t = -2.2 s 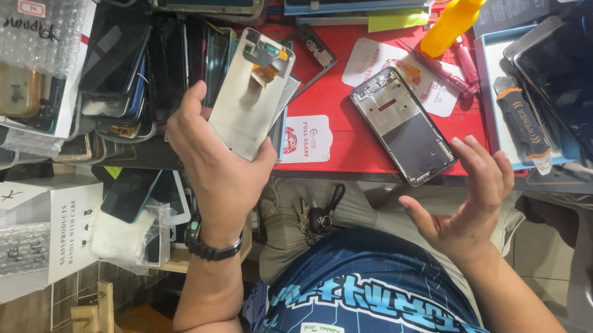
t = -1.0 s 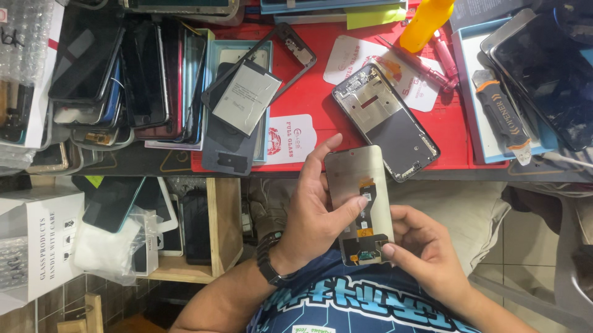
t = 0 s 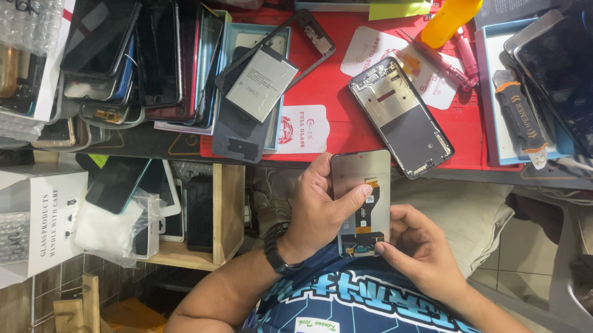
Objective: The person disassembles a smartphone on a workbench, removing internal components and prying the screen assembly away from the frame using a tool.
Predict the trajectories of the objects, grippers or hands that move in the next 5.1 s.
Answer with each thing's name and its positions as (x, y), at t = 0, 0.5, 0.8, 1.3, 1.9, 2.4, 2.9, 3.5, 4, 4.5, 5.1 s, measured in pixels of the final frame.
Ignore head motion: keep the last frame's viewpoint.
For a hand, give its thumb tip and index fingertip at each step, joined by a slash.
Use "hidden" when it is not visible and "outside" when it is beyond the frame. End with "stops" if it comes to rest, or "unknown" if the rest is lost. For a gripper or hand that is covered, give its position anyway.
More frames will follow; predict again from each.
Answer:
right hand: (379, 246)/(374, 220) (378, 247)/(373, 221) (378, 246)/(373, 222) (377, 247)/(374, 225) (387, 240)/(375, 222) (392, 237)/(377, 218) (380, 251)/(376, 213) (382, 252)/(376, 215) (383, 250)/(375, 214) (388, 241)/(375, 216) (383, 245)/(374, 217)

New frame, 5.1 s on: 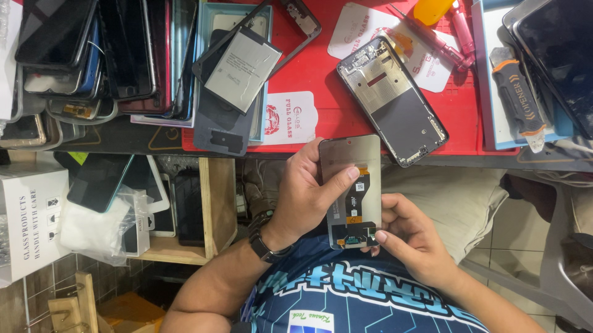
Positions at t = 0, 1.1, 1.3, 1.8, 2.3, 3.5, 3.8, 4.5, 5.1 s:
phone screen assembly with flex cable: (351, 191) (372, 191) (375, 192) (375, 187) (365, 184) (349, 193) (353, 192) (386, 169) (386, 205)
left hand: (355, 171)/(355, 157) (370, 210)/(372, 153) (371, 211)/(377, 153) (371, 205)/(368, 164) (365, 185)/(365, 156) (356, 174)/(361, 167) (364, 184)/(364, 161) (369, 212)/(362, 137) (354, 203)/(365, 171)
right hand: (379, 233)/(369, 204) (385, 227)/(376, 194) (383, 226)/(373, 202) (380, 228)/(371, 195) (372, 239)/(367, 201) (362, 248)/(348, 242) (361, 246)/(348, 244) (379, 232)/(365, 228) (383, 231)/(370, 233)

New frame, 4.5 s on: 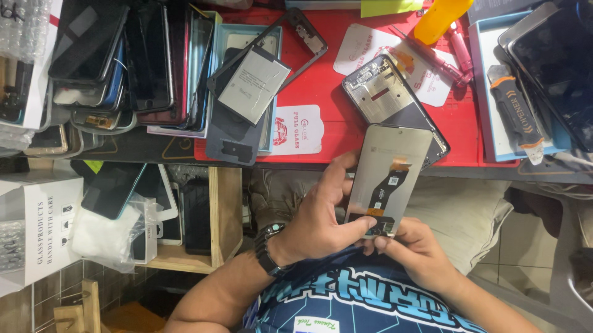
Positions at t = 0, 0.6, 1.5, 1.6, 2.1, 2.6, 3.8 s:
phone screen assembly with flex cable: (385, 182) (386, 216) (380, 221) (380, 220) (511, 238) hidden outside
left hand: (369, 222)/(362, 152) (356, 213)/(366, 183) (362, 222)/(364, 192) (362, 222)/(363, 192) (364, 190)/(367, 175) (365, 148)/(379, 136) (416, 184)/(423, 169)
right hand: (380, 243)/(367, 239) (385, 242)/(371, 244) (372, 249)/(362, 253) (372, 248)/(361, 252) (485, 263)/(457, 252) outside/(572, 269) outside

